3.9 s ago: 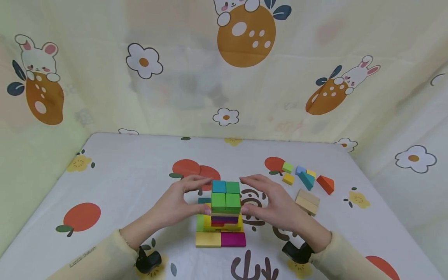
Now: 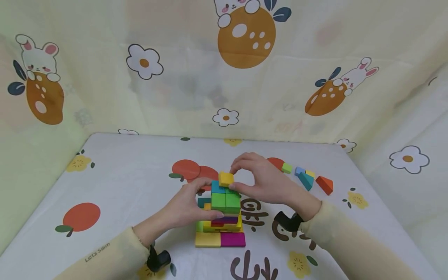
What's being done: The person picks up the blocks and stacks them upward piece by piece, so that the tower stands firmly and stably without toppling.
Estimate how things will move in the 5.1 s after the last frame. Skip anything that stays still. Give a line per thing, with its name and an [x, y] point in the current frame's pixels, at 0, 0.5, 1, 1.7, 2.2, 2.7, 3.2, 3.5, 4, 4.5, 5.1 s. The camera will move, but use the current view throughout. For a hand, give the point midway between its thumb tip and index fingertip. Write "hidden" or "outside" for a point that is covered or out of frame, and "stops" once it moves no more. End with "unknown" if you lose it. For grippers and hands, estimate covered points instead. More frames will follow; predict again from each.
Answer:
pale yellow square block: [310, 173] [310, 173] [310, 173] [310, 173] [311, 174] [313, 164] [253, 172] [237, 184] [233, 186] stops
right hand: [240, 180] [232, 186] [231, 185] [311, 159] [318, 175] [319, 166] [264, 173] [248, 185] [244, 187] [267, 158] [296, 167]

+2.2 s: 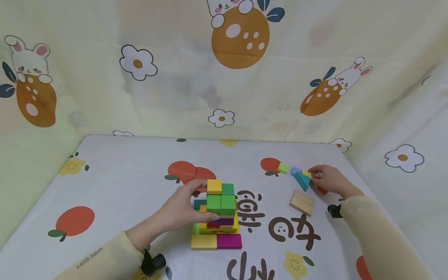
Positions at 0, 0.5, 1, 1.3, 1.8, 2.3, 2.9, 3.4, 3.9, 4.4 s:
pale yellow square block: [307, 174] [309, 164] [248, 173] [232, 185] [228, 187] stops
light green square block: [283, 168] [283, 168] [283, 168] [283, 168] [283, 168] [283, 168] [283, 168] [276, 172] [268, 174] [236, 180]
right hand: [314, 175] [315, 166] [259, 174] [244, 185] [239, 188] [262, 159] [292, 167] [284, 173] [277, 176] [249, 182]

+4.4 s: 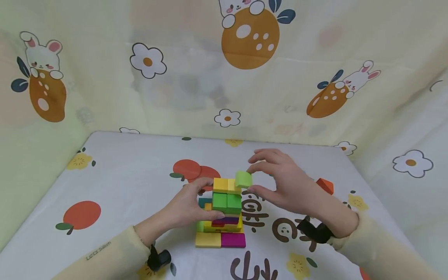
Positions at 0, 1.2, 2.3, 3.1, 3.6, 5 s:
light green square block: [243, 180] [221, 198] stops
light blue square block: [301, 172] [301, 172] hidden [297, 173] [286, 179] [237, 201]
right hand: [256, 182] [234, 199] [272, 161] [305, 177] [293, 179] [250, 203]

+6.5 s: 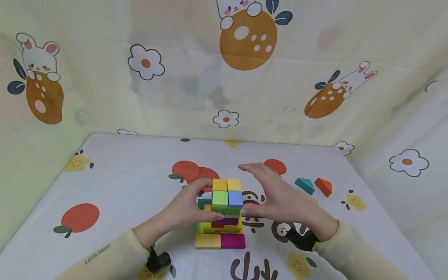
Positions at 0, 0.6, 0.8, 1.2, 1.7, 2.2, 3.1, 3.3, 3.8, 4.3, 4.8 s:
right hand: [245, 189] [241, 194] [241, 194] [243, 193] [243, 192] [243, 190] [252, 183] [279, 166] [313, 181] [312, 199] [319, 202]

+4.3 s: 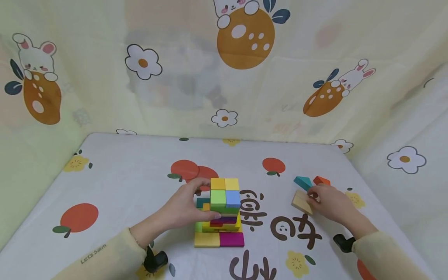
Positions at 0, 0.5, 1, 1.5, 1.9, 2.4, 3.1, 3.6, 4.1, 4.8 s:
plain wooden rectangular block: [303, 198] [306, 198] [290, 181] [227, 179] stops
plain wooden rectangular block: [302, 206] [302, 206] [302, 206] [302, 206] [302, 206] [302, 206] [302, 206] [302, 207] [295, 214] [232, 196]
right hand: [311, 198] [318, 200] [301, 186] [245, 180] [243, 182] [241, 183] [276, 182] [313, 213] [306, 215] [252, 197]

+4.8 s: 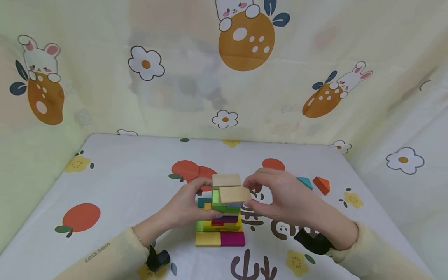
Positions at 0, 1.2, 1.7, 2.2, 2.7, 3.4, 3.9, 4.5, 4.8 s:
left hand: [227, 198] [227, 197] [227, 197] [227, 197] [226, 197] [230, 186] stops
right hand: [253, 196] [246, 194] [238, 185] [237, 188] [238, 190] [238, 189] [238, 189] [240, 183] [289, 159]

